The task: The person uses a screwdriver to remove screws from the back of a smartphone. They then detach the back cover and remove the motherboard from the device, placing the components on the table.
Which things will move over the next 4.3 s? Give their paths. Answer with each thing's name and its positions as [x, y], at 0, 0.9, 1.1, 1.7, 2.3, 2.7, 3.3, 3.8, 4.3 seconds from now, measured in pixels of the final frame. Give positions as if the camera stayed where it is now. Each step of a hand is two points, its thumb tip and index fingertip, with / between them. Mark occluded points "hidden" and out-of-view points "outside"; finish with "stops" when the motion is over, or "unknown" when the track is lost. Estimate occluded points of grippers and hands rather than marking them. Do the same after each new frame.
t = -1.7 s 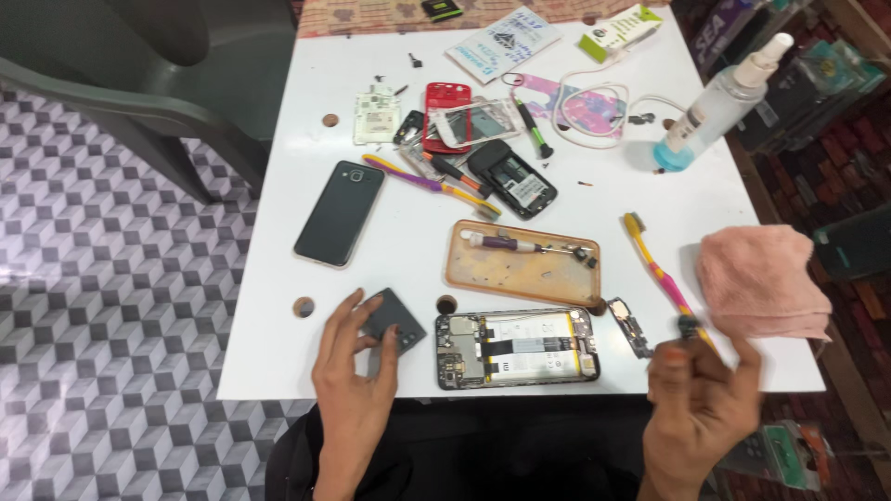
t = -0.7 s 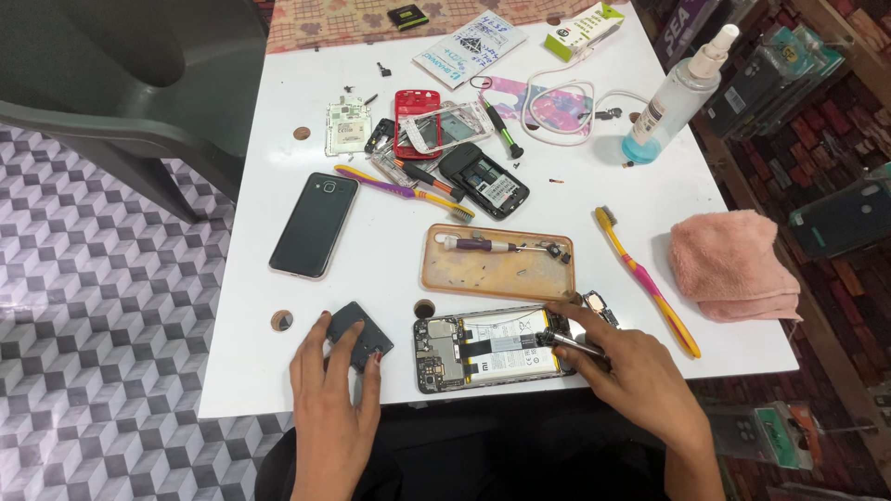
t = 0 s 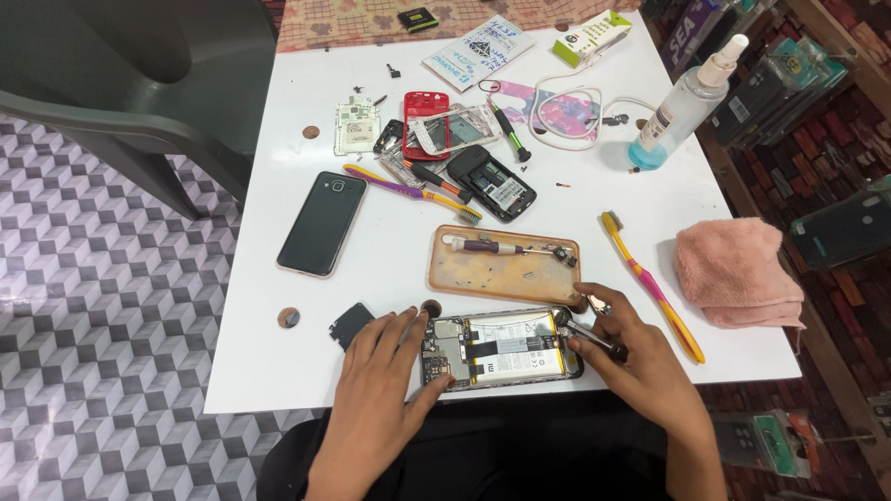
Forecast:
silver precision screwdriver: [590, 335] [470, 448] [450, 444] [451, 442] [457, 443] [478, 423] [453, 440] [548, 413] [529, 411]
left hand: [445, 379]/[418, 316] [395, 367]/[424, 320] [393, 368]/[425, 323] [393, 368]/[423, 326] [400, 365]/[424, 326] [401, 366]/[423, 325] [400, 364]/[424, 326] [406, 364]/[423, 325] [410, 364]/[423, 326]
right hand: [571, 343]/[580, 285] [470, 479]/[480, 464] [442, 467]/[452, 461] [443, 459]/[454, 464] [453, 463]/[459, 464] [466, 429]/[474, 418] [441, 481]/[451, 465] [554, 430]/[539, 413] [529, 418]/[515, 406]

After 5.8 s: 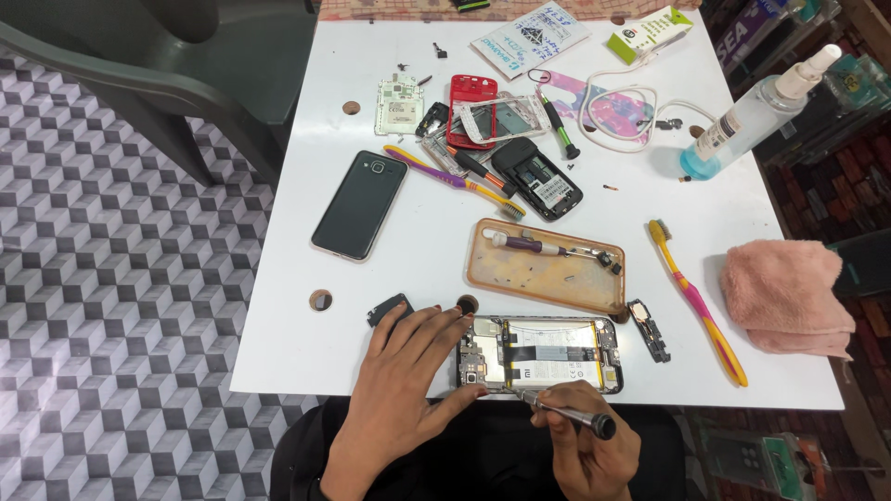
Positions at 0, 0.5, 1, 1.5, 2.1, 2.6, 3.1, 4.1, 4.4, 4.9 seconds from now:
silver precision screwdriver: [560, 409] [570, 403] [574, 397] [642, 393] [628, 409] [534, 395] [514, 405] [512, 375] [513, 370] [652, 365]
right hand: [552, 406]/[547, 395] [568, 406]/[560, 389] [563, 396]/[561, 384] [645, 391]/[638, 381] [622, 409]/[617, 393] [528, 388]/[527, 358] [515, 371]/[518, 360] [530, 354]/[510, 333] [521, 349]/[513, 330] [650, 364]/[645, 327]

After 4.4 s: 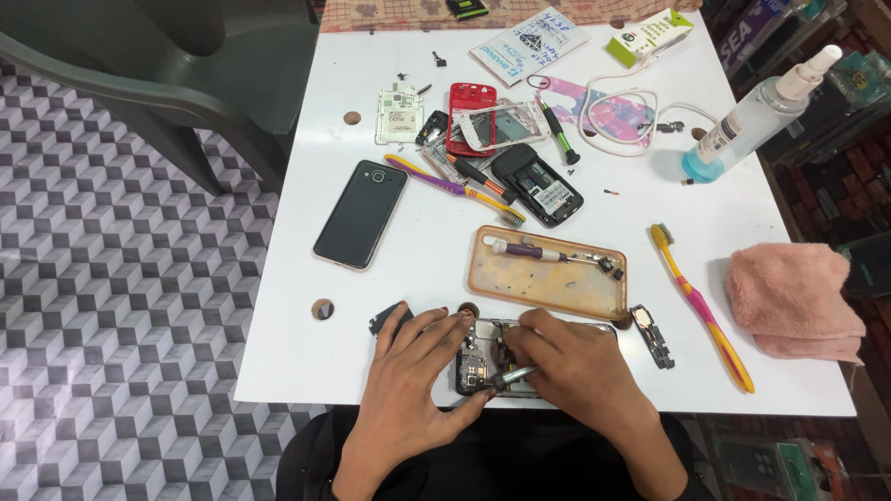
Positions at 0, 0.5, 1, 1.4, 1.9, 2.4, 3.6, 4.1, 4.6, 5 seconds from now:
silver precision screwdriver: [518, 376] [658, 370] [643, 380] [639, 357] [641, 353] [630, 341] [647, 327] [642, 304] [555, 267] [437, 286]
phone motherboard: [479, 358] [480, 358] [506, 363] [538, 380] [559, 396] [474, 384] [458, 396] [402, 368] [354, 346] [354, 352]
small circuit board with antenna wire: [611, 353] [611, 353] [611, 353] [619, 351] [618, 348] [613, 348] [619, 341] [614, 330] [507, 302] [415, 321]
left hand: [486, 396]/[467, 323] [489, 394]/[469, 315] [514, 403]/[491, 330] [542, 423]/[526, 346] [561, 444]/[539, 356] [485, 426]/[441, 345] [471, 439]/[435, 356] [418, 404]/[371, 327] [379, 373]/[331, 331] [378, 379]/[332, 344]
right hand: [525, 354]/[517, 335] [656, 369]/[650, 332] [627, 383]/[626, 318] [608, 365]/[614, 318] [611, 362]/[617, 306] [609, 346]/[606, 322] [625, 328]/[631, 305] [610, 307]/[610, 286] [507, 283]/[508, 257] [410, 302]/[408, 288]

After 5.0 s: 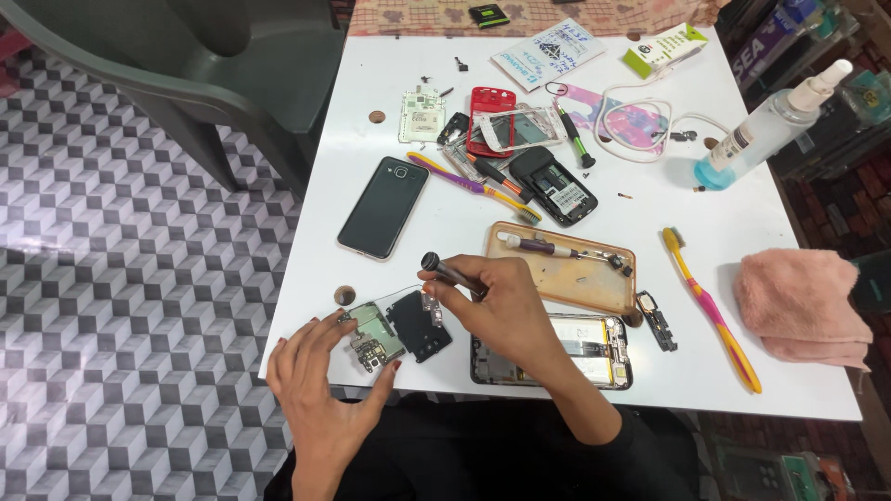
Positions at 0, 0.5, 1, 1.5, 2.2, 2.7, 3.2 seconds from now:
silver precision screwdriver: [455, 276] [441, 283] [673, 300] [713, 418] [614, 359] [656, 346] [641, 345]
black flex ribbon cable: [571, 347] [571, 347] [571, 347] [571, 347] [575, 342] [616, 337] [608, 321]
left hand: [394, 365]/[351, 328] [392, 365]/[361, 330] [369, 364]/[353, 344] [526, 382]/[523, 339] [508, 350]/[512, 314] [511, 343]/[509, 320] [516, 332]/[515, 320]
right hand: [430, 289]/[428, 276] [442, 288]/[435, 280] [646, 299]/[617, 289] [758, 411]/[702, 410] [584, 362]/[595, 349] [625, 358]/[645, 327] [624, 347]/[637, 320]

